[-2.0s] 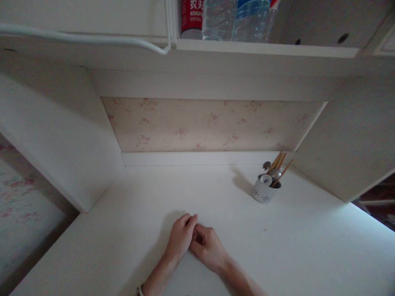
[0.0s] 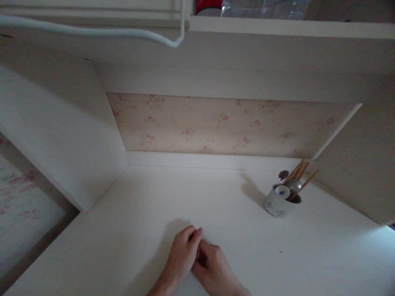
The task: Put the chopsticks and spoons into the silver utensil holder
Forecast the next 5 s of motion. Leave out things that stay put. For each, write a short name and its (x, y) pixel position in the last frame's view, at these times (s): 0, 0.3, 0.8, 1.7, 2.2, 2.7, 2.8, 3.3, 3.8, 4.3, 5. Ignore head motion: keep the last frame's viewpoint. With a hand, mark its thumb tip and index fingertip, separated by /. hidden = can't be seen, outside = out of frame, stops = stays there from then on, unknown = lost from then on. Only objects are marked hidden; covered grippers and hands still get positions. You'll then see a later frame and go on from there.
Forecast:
silver perforated utensil holder: (280, 203) (280, 203) (280, 203) (280, 203) (282, 200) (271, 206) (260, 207) (207, 278) (210, 272) (208, 275) (209, 270)
bunch of chopsticks and spoons: (293, 182) (293, 182) (293, 182) (293, 182) (294, 181) (279, 181) (265, 179) (185, 225) (176, 227) stops
left hand: (202, 228)/(197, 244) (202, 229)/(198, 244) (202, 228)/(197, 244) (205, 230)/(196, 244) (205, 231)/(196, 245) (202, 226)/(193, 240) (199, 224)/(194, 235) (185, 217)/(194, 211) (176, 212)/(182, 214) stops
right hand: (194, 263)/(190, 260) (195, 262)/(191, 259) (195, 262)/(189, 257) (286, 211)/(299, 216) (273, 200)/(306, 204) (264, 204)/(273, 197) (256, 207)/(263, 200) (212, 248)/(195, 257) (216, 235)/(189, 268) (214, 238)/(187, 275) (216, 235)/(190, 268)

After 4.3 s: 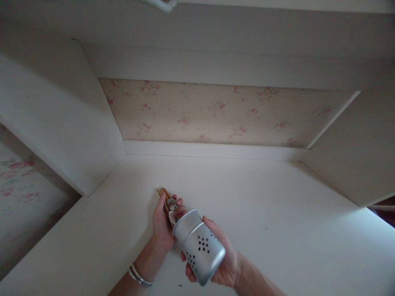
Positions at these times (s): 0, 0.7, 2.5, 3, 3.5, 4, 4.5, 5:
silver perforated utensil holder: (199, 246) (201, 243) (195, 252) (193, 254) (194, 254) (195, 256) (195, 259) (195, 259)
bunch of chopsticks and spoons: (170, 206) (170, 206) hidden hidden (136, 180) (144, 178) (143, 176) (141, 179)
right hand: (206, 217)/(181, 246) (208, 214)/(183, 241) (199, 224)/(184, 238) (198, 228)/(183, 243) (199, 229)/(186, 244) (198, 233)/(185, 241) (198, 237)/(184, 241) (199, 236)/(185, 241)

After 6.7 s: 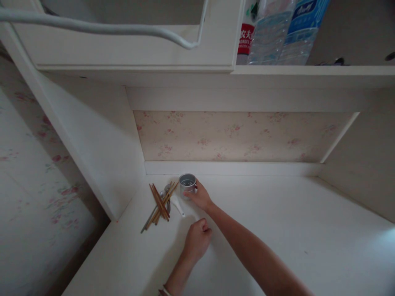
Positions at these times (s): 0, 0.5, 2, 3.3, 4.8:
silver perforated utensil holder: (198, 189) (187, 186) stops
left hand: (206, 232)/(204, 232) (208, 232)/(204, 234) (219, 243)/(219, 248) (219, 244)/(218, 248) (221, 241)/(221, 245)

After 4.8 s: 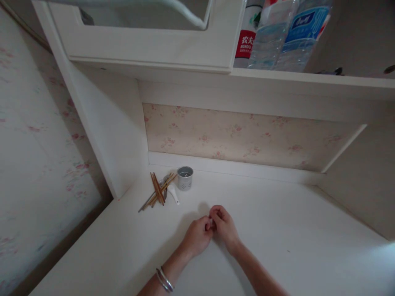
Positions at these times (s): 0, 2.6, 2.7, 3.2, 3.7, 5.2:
silver perforated utensil holder: (185, 178) (232, 220) stops
bunch of chopsticks and spoons: (159, 191) hidden (176, 200) (198, 222) (200, 228) (200, 228)
brown wooden chopstick: hidden hidden hidden hidden (194, 223) (238, 206)
right hand: (211, 210)/(211, 211) (248, 225)/(244, 217) (249, 226)/(245, 218) (251, 233)/(248, 225) (258, 239)/(255, 235) (238, 221)/(234, 214)

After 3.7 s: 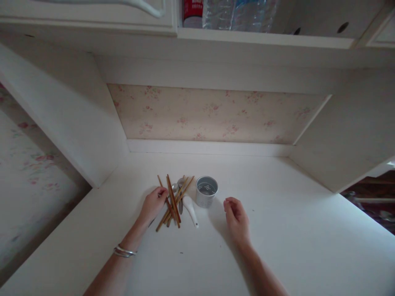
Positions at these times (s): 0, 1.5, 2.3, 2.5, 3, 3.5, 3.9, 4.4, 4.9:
brown wooden chopstick: (173, 199) (206, 178) (236, 166) (222, 170) (213, 173) (209, 173) stops
brown wooden chopstick: (167, 196) (167, 196) (167, 196) (167, 196) (167, 196) (169, 197) (167, 200) (164, 202) (212, 156)
left hand: (167, 190)/(169, 193) (171, 195)/(173, 196) (171, 195)/(173, 197) (171, 195)/(173, 197) (171, 195)/(173, 197) (169, 195)/(169, 192) (169, 195)/(166, 188) (166, 192)/(163, 188) (201, 153)/(198, 154)
right hand: (226, 204)/(225, 201) (203, 191)/(202, 186) (225, 178)/(224, 175) (217, 180)/(215, 179) (214, 182)/(214, 179) (212, 184)/(211, 179) (214, 185)/(210, 181) stops

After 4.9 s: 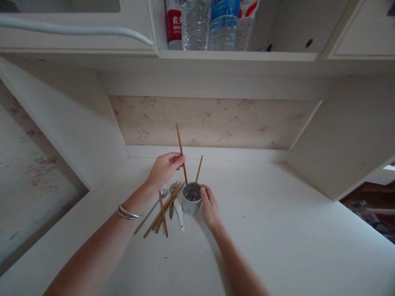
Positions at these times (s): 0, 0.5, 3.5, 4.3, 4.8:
brown wooden chopstick: (183, 160) (193, 175) hidden (195, 179) (195, 179)
light wooden chopstick: hidden hidden (191, 160) (199, 179) (200, 179)
left hand: (186, 158)/(185, 159) (195, 176)/(195, 177) unknown
right hand: (203, 189)/(198, 187) (203, 189)/(197, 188) (187, 165)/(188, 162) (199, 183)/(196, 185) (200, 186)/(199, 182)

